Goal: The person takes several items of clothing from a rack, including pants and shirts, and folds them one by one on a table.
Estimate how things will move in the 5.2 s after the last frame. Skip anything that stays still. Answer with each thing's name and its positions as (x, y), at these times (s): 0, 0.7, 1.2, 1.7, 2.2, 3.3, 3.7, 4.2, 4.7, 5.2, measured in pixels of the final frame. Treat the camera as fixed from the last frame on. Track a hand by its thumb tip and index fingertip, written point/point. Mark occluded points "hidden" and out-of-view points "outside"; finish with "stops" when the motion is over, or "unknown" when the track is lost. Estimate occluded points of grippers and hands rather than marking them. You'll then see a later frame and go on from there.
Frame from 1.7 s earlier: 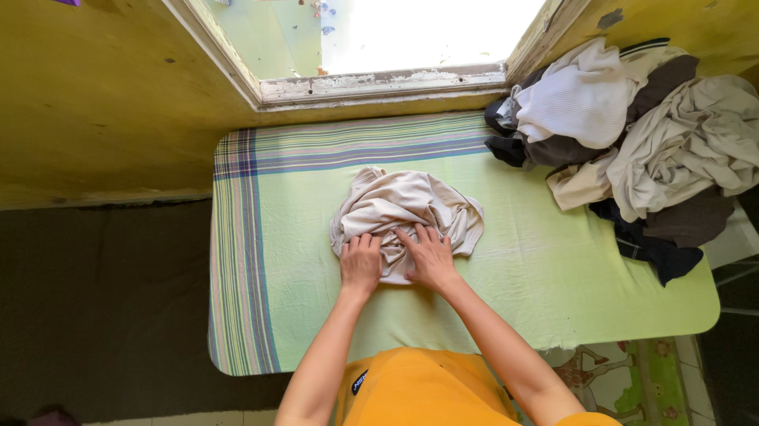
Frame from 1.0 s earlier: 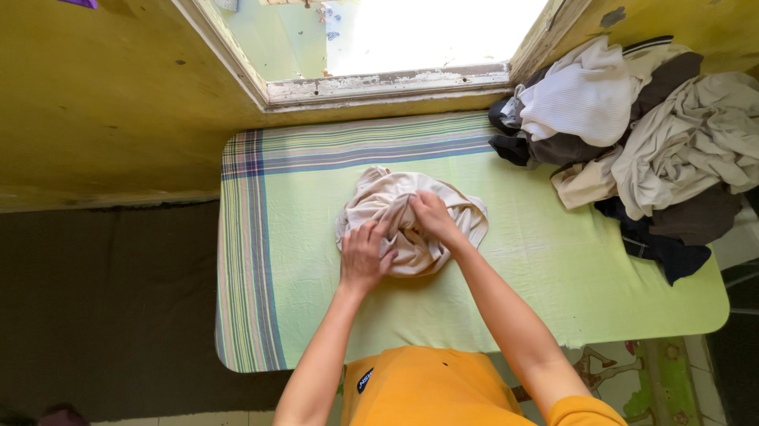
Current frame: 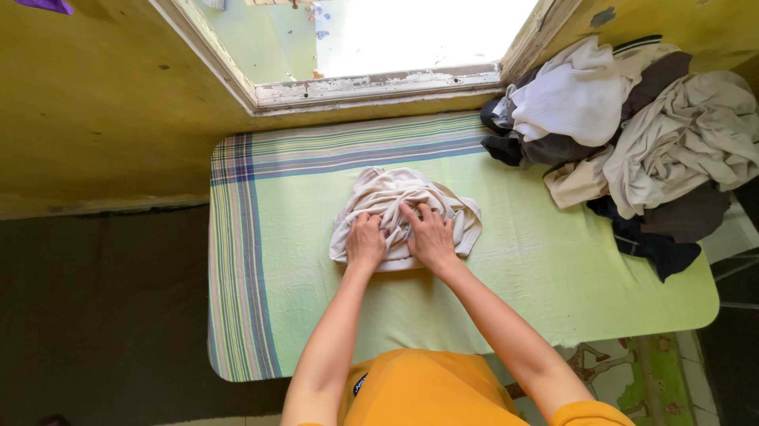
cream short-sleeved T-shirt: (404, 213) (387, 235) (385, 223) (393, 228) (390, 228) (400, 227) (399, 225) (401, 228) (398, 230) (401, 221)
left hand: (383, 230)/(381, 222) (359, 215)/(351, 216) (330, 195)/(327, 196) (374, 229)/(370, 222) (360, 218)/(358, 218) (395, 214)/(375, 201) (356, 206)/(366, 198) (354, 199)/(357, 192) (393, 186)/(384, 177) (392, 225)/(374, 216)
right hand: (413, 239)/(405, 204) (399, 223)/(403, 216) (424, 210)/(429, 206) (398, 228)/(399, 220) (394, 221)/(395, 215) (412, 200)/(412, 203) (433, 197)/(437, 197) (434, 205)/(441, 166) (401, 216)/(408, 202) (410, 192)/(415, 194)

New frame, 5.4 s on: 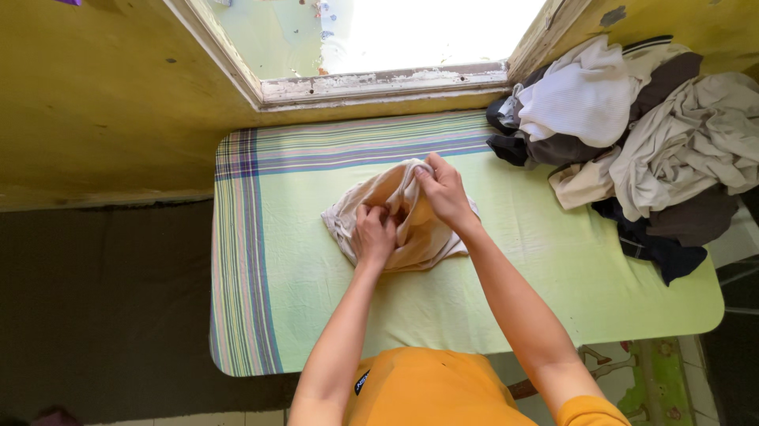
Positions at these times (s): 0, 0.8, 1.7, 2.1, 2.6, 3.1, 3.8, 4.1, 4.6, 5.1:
left hand: (392, 216)/(383, 210) (402, 257)/(400, 242) (369, 210)/(362, 215) (367, 207)/(377, 198) (383, 207)/(389, 204) (405, 210)/(385, 199) (378, 208)/(378, 207) (415, 205)/(411, 195) (395, 231)/(394, 220) (385, 228)/(381, 223)
right hand: (419, 169)/(425, 176) (414, 216)/(421, 214) (425, 202)/(426, 207) (428, 201)/(431, 207) (402, 230)/(399, 217) (406, 195)/(411, 188) (428, 219)/(428, 185) (436, 194)/(431, 183) (427, 222)/(425, 215) (428, 219)/(430, 215)

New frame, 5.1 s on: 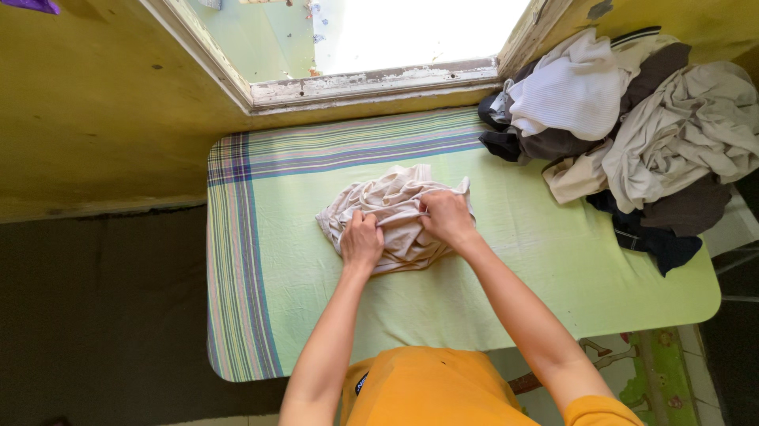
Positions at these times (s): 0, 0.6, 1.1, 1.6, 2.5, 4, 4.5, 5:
cream short-sleeved T-shirt: (396, 218) (408, 215) (410, 213) (406, 215) (423, 181) (388, 138) (402, 178) (398, 196)
left hand: (380, 227)/(375, 222) (347, 228)/(350, 220) (354, 226)/(346, 212) (335, 233)/(333, 232) (312, 179)/(310, 158) (221, 119)/(220, 115) (259, 229)/(263, 222) (274, 269)/(278, 247)
right hand: (422, 216)/(424, 212) (460, 167)/(467, 161) (402, 220)/(394, 192) (433, 203)/(420, 191) (524, 125)/(514, 116) (556, 79)/(544, 75) (523, 184)/(525, 182) (520, 216)/(521, 212)

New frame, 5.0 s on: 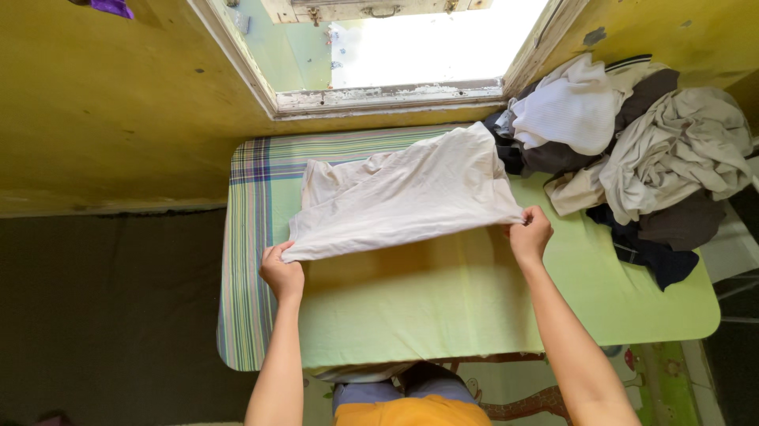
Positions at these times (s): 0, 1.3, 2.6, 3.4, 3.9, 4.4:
cream short-sleeved T-shirt: (406, 199) outside (376, 265) (375, 259) (376, 255) (377, 251)
left hand: (286, 264)/(292, 243) (72, 358)/(78, 343) (266, 199)/(267, 203) (384, 266)/(382, 248) (414, 315)/(413, 298) (457, 333)/(449, 309)
right hand: (520, 222)/(521, 218) (712, 319)/(711, 294) (469, 153)/(475, 148) (421, 258)/(419, 244) (451, 307)/(458, 291) (468, 309)/(491, 294)

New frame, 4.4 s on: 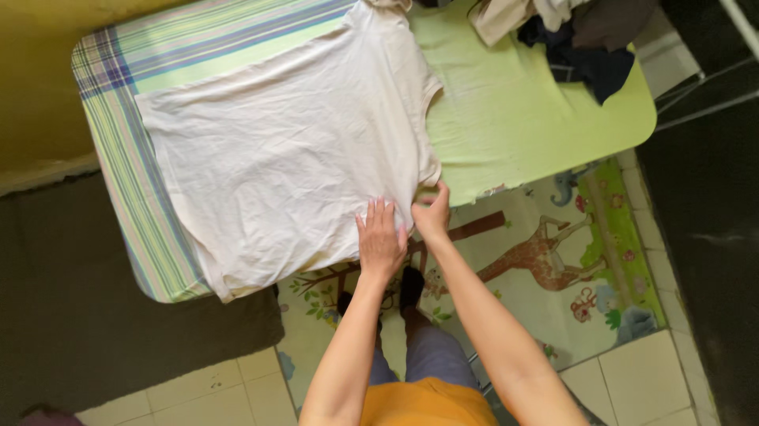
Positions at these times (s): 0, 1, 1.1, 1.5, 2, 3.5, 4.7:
cream short-sleeved T-shirt: (296, 154) (303, 154) (305, 154) (309, 156) (312, 160) stops
left hand: (402, 225)/(390, 201) (406, 231)/(403, 230) (406, 232)/(402, 231) (391, 228)/(387, 227) (406, 239)/(403, 237) (423, 228)/(421, 224) (409, 215)/(405, 215)
right hand: (414, 201)/(437, 180) (409, 212)/(423, 201) (408, 213)/(418, 211) (419, 226)/(424, 232) (411, 226)/(420, 211) (419, 223)/(421, 219) (421, 231)/(425, 233)

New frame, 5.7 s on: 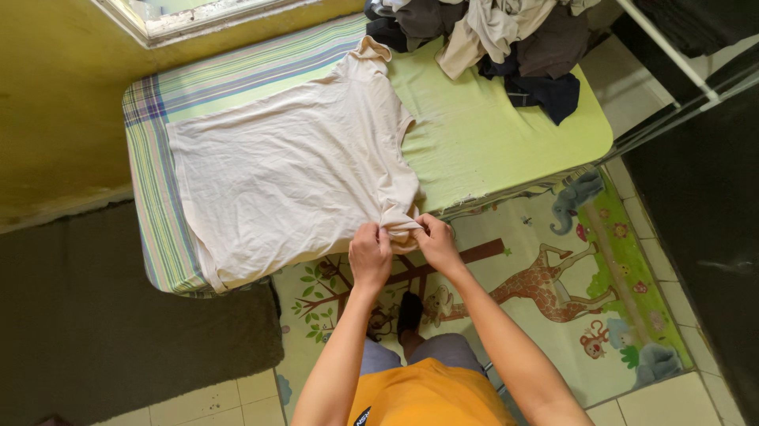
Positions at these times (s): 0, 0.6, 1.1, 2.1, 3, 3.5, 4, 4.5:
left hand: (384, 228)/(381, 234) (409, 228)/(401, 232) (389, 231)/(387, 226) (410, 248)/(405, 246) (387, 248)/(390, 246) (381, 273)/(385, 263) (392, 283)/(395, 276) (396, 285)/(393, 276)
right hand: (412, 225)/(414, 226) (420, 233)/(418, 227) (416, 241)/(428, 228) (417, 243)/(420, 241) (432, 237)/(429, 238) (453, 252)/(452, 244) (452, 278)/(449, 268) (450, 276)/(448, 267)

